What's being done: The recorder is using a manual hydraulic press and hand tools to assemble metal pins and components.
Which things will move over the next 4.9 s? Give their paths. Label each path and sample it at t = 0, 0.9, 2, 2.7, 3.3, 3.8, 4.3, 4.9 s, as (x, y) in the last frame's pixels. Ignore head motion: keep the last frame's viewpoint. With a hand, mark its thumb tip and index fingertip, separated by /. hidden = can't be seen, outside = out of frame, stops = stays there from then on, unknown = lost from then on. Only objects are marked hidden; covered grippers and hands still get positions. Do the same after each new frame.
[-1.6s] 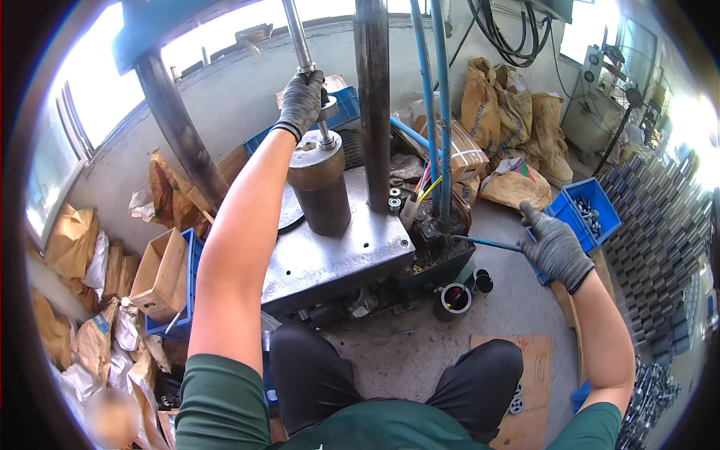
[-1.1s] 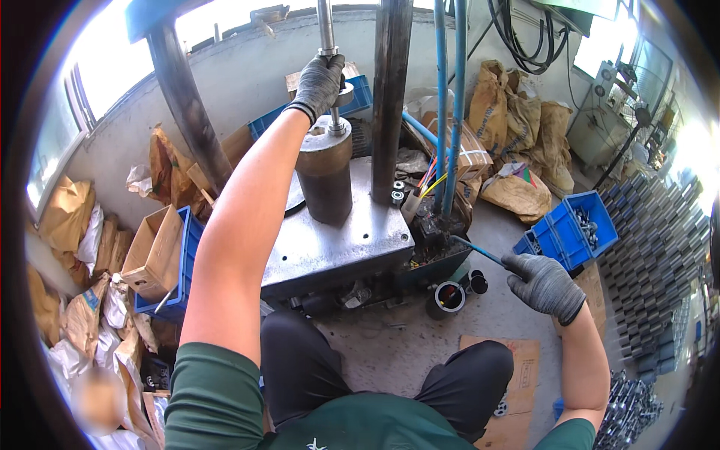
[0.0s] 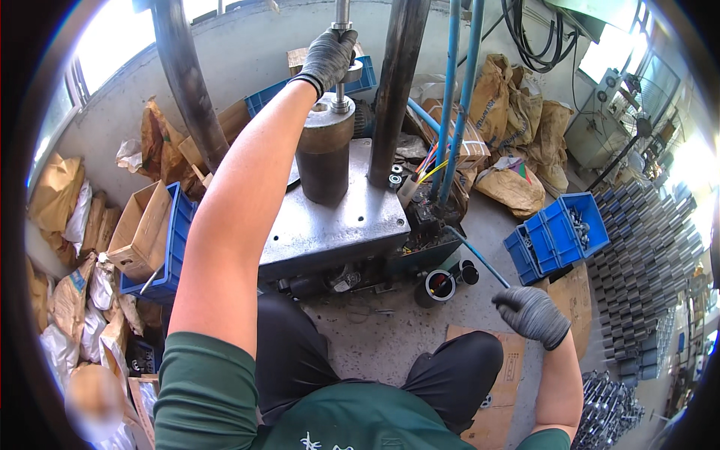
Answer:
steel shaft with wheel assembly: (342, 72) (342, 74) (338, 73) (342, 72) (342, 72) (342, 73) (340, 73) (332, 94)
blue press lever with ball knob: (486, 264) (494, 238) (485, 258) (485, 262) (485, 265) (485, 263) (496, 226) (507, 214)
steel pressing sleeve: (342, 11) (341, 10) outside (339, 2) (340, 8) (339, 9) (337, 5) (278, 41)
left hand: (355, 33)/(349, 43) (354, 35)/(349, 46) (352, 35)/(350, 48) (355, 35)/(349, 47) (354, 34)/(350, 47) (354, 35)/(351, 48) (349, 34)/(348, 47) (323, 72)/(328, 71)
right hand: (503, 312)/(497, 303) (532, 220)/(531, 218) (504, 297)/(496, 282) (502, 306)/(494, 297) (502, 307)/(496, 297) (502, 311)/(495, 302) (536, 186)/(537, 186) (544, 170)/(543, 159)

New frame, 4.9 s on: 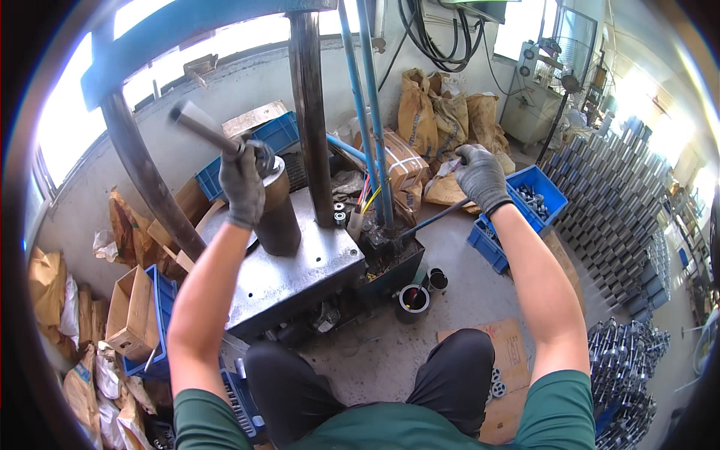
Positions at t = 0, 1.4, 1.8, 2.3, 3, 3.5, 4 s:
steel shaft with wheel assembly: (259, 159) (341, 324) (370, 330) (475, 325) outside outside hidden
blue press lever with ball knob: (442, 214) (437, 248) stops
steel pressing sleeve: (205, 127) (264, 262) stops
left hand: (247, 142)/(251, 140) (324, 295)/(337, 301) (351, 290)/(374, 298) (397, 291)/(400, 292) (404, 327)/(409, 322) (401, 333)/(409, 326) (409, 345)/(417, 335)
right hand: (463, 162)/(459, 153) (368, 316)/(353, 332) (380, 316)/(370, 318) (483, 324)/(483, 319) outside outside unknown

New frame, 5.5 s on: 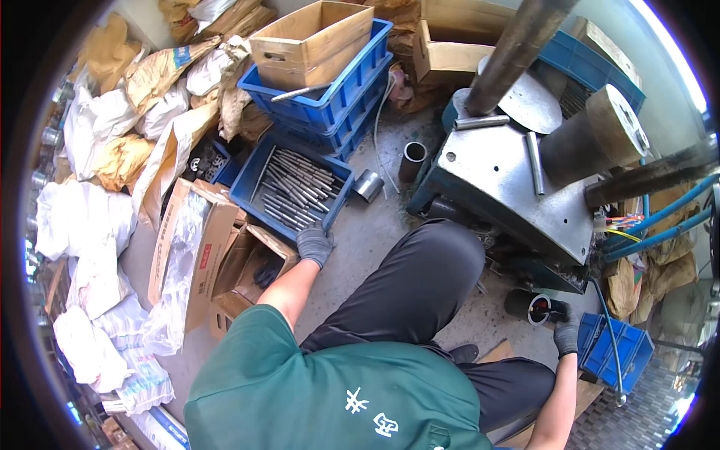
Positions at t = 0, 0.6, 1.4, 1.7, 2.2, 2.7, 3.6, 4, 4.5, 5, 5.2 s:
clear plastic liner bag: (178, 270) (178, 270) (171, 253) (182, 236) (191, 223) (203, 213) (191, 233) (201, 211) (195, 212) (201, 215) (202, 210)
cardboard box with red label: (200, 264) (200, 264) (198, 250) (202, 248) (195, 253) (202, 243) (195, 256) (189, 256) (189, 250) stops
left hand: (330, 230)/(318, 224) (210, 155)/(212, 149) (175, 212)/(172, 212) (194, 216)/(196, 209) (212, 232)/(201, 213) (213, 220)/(209, 220) (194, 264)/(192, 274) (194, 221)/(194, 211) (199, 225)/(194, 224) (211, 201)/(211, 188) (211, 203)/(211, 189)
right hand: (553, 316)/(555, 302) (539, 307)/(537, 302) (545, 328)/(541, 326) (548, 334)/(544, 334) (547, 331)/(543, 331) (550, 338)/(546, 334) (548, 334)/(544, 331) (548, 333)/(544, 329) (546, 330)/(543, 328) (550, 334)/(546, 332) (551, 335)/(547, 332)

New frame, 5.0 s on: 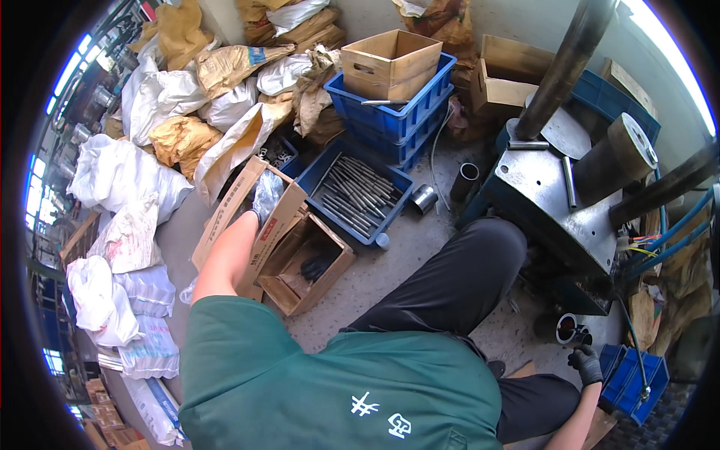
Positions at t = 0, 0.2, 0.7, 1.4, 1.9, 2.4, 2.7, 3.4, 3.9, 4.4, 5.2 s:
clear plastic liner bag: (266, 197) (267, 193) (263, 192) (262, 188) (265, 191) (253, 198) (234, 234) (246, 208) stops
cardboard box with red label: (254, 225) (257, 223) (257, 232) (255, 228) (261, 222) (259, 226) (271, 219) stops
white plastic bearing tube: hidden hidden hidden hidden hidden hidden (254, 199) (490, 162) (580, 277) (593, 284) (613, 256)
left hand: (280, 185)/(281, 174) (279, 187)/(281, 175) (285, 190)/(289, 177) (281, 185)/(278, 186) (278, 195)/(272, 190) (286, 213)/(285, 202) (256, 204)/(262, 196) (508, 167)/(524, 148) (596, 276)/(591, 267) (615, 274)/(604, 276) (611, 212)/(603, 222)
right hand: (576, 350)/(572, 349) (577, 351)/(573, 350) (574, 348)/(572, 344) (575, 336)/(573, 332) (571, 343)/(569, 336) (569, 342)/(566, 337) (572, 333)/(569, 328) (580, 307)/(585, 288) (562, 281)/(567, 273) (576, 299)/(575, 285) (626, 257)/(625, 256)

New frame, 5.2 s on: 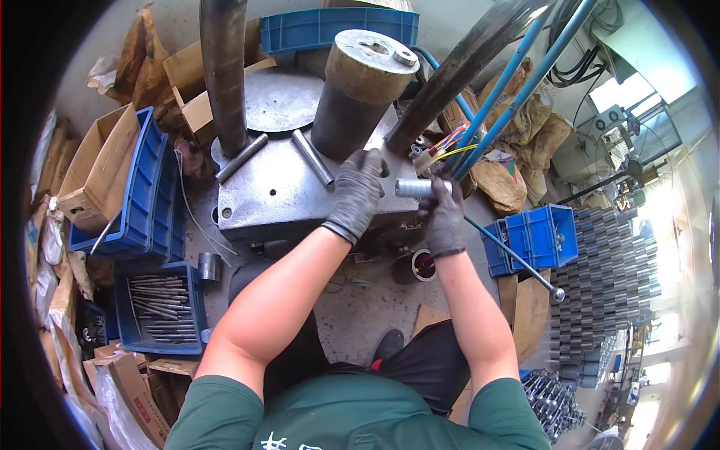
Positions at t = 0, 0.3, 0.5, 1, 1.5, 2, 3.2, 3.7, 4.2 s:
white plastic bearing tube: (420, 188) (408, 167) (422, 153) (429, 219) (426, 243) (376, 230) hidden hidden hidden
white plastic tube cap: hidden (367, 174) (368, 172) (398, 212) hidden hidden hidden hidden hidden
stack of small bearings: (414, 188) (398, 174) (402, 170) (407, 167) stops
left hand: (382, 155)/(380, 169) (356, 152)/(371, 163) (350, 149)/(371, 159) (396, 184)/(410, 201) (424, 233)/(418, 227) (357, 251)/(356, 219) (70, 330)/(71, 329) (83, 284)/(86, 281) (136, 301)/(136, 301)
right hand: (436, 179)/(436, 177) (399, 164)/(411, 143) (409, 156)/(419, 133) (450, 221)/(447, 207) (443, 236)/(433, 232) (437, 229)/(415, 227) (419, 263)/(414, 251) (428, 265)/(423, 262) (404, 267)/(398, 261)

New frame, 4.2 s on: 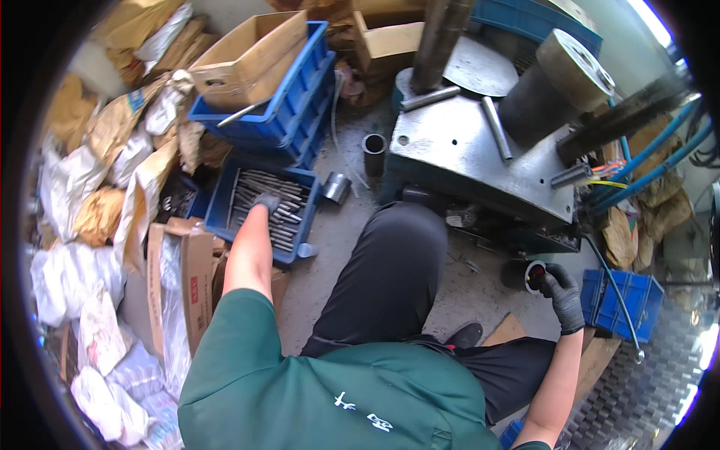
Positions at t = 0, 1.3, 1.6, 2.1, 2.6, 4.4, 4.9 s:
plain steel shaft: (268, 207) (304, 157) (489, 104) (577, 224) (580, 231) (487, 260) (483, 256)
small metal ring: hidden hidden (609, 181) (613, 208) (610, 228) hidden hidden
left hand: (278, 197)/(276, 197) (320, 169)/(326, 161) (504, 143)/(513, 138) (555, 241)/(551, 239) (549, 242)/(547, 233) (481, 270)/(485, 264) (479, 277)/(483, 270)
right hand: (546, 277)/(542, 270) (590, 197)/(599, 180) (587, 186)/(593, 176) (617, 216)/(617, 203) (613, 233)/(618, 215) (499, 406)/(497, 405) (487, 400)/(490, 404)

